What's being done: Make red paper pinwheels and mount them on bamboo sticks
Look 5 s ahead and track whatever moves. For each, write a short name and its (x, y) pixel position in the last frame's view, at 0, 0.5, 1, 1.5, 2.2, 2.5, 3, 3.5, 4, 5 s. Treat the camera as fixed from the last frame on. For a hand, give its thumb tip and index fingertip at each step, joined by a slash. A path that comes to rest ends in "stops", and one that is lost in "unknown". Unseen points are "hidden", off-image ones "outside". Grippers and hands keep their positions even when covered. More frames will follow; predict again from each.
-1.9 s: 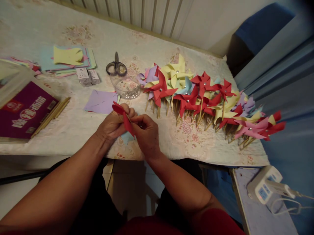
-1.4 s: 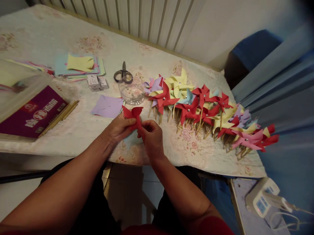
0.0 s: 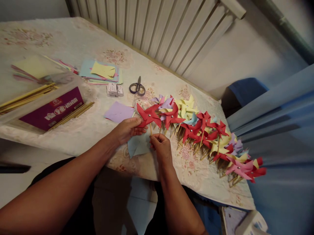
left hand: (144, 120)/(144, 123) (146, 124)/(142, 127) (142, 122)/(140, 120) (139, 122)/(131, 108) (139, 124)/(138, 120) (139, 124)/(139, 121) (140, 124)/(140, 122) (141, 123)/(138, 124) (140, 123)/(139, 121) (139, 123)/(137, 123)

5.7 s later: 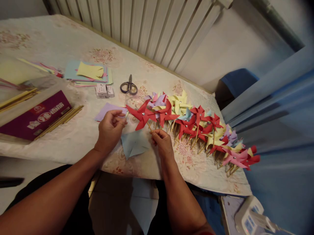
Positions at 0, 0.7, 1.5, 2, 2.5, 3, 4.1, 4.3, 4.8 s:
red paper pinwheel on a bamboo stick: (143, 115) (141, 114) (141, 113) (152, 125) (156, 131) (157, 132) (155, 124) stops
left hand: (127, 119)/(122, 113) (146, 132)/(142, 134) (141, 129)/(137, 133) (145, 140)/(141, 141) (147, 144)/(142, 145) (148, 145)/(143, 146) (151, 141)/(146, 142) (152, 141)/(147, 142) (153, 143)/(148, 144)
right hand: (152, 133)/(150, 134) (144, 136)/(144, 136) (159, 131)/(158, 135) (171, 129)/(170, 121) (168, 129)/(161, 125) (166, 130)/(159, 127) (160, 131)/(160, 127) (161, 131)/(160, 127) (161, 132)/(158, 129)

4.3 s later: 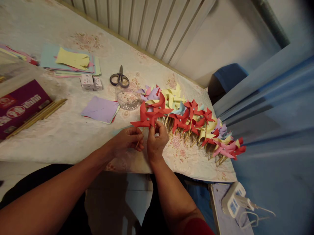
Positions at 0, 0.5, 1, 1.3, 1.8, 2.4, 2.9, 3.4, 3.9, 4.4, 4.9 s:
red paper pinwheel on a bamboo stick: (148, 119) (147, 120) (132, 108) (129, 106) (136, 107) (128, 110) (126, 111) (125, 111) (124, 111) (126, 111) (129, 109)
left hand: (145, 137)/(140, 138) (146, 138)/(141, 139) (138, 127)/(134, 129) (136, 125)/(130, 129) (134, 124)/(126, 120) (128, 120)/(124, 117) (125, 117)/(123, 119) (125, 117)/(125, 118) (124, 117)/(126, 116) (126, 118)/(130, 114) (127, 121)/(123, 116)
right hand: (154, 126)/(153, 122) (154, 127)/(151, 124) (148, 127)/(147, 128) (135, 131)/(133, 132) (137, 129)/(137, 133) (131, 133)/(132, 136) (129, 134)/(130, 137) (128, 135)/(129, 138) (127, 135)/(129, 138) (129, 134)/(130, 137) (131, 132)/(132, 135)

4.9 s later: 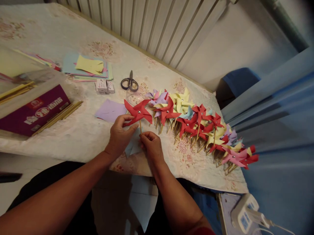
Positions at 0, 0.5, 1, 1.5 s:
red paper pinwheel on a bamboo stick: (139, 112) (145, 111) (162, 139) (179, 159)
left hand: (137, 124)/(133, 118) (127, 120)/(125, 119) (122, 157)/(121, 155) (122, 177)/(122, 174)
right hand: (140, 135)/(140, 137) (145, 134)/(145, 137) (161, 163)/(160, 164) (177, 186)/(173, 186)

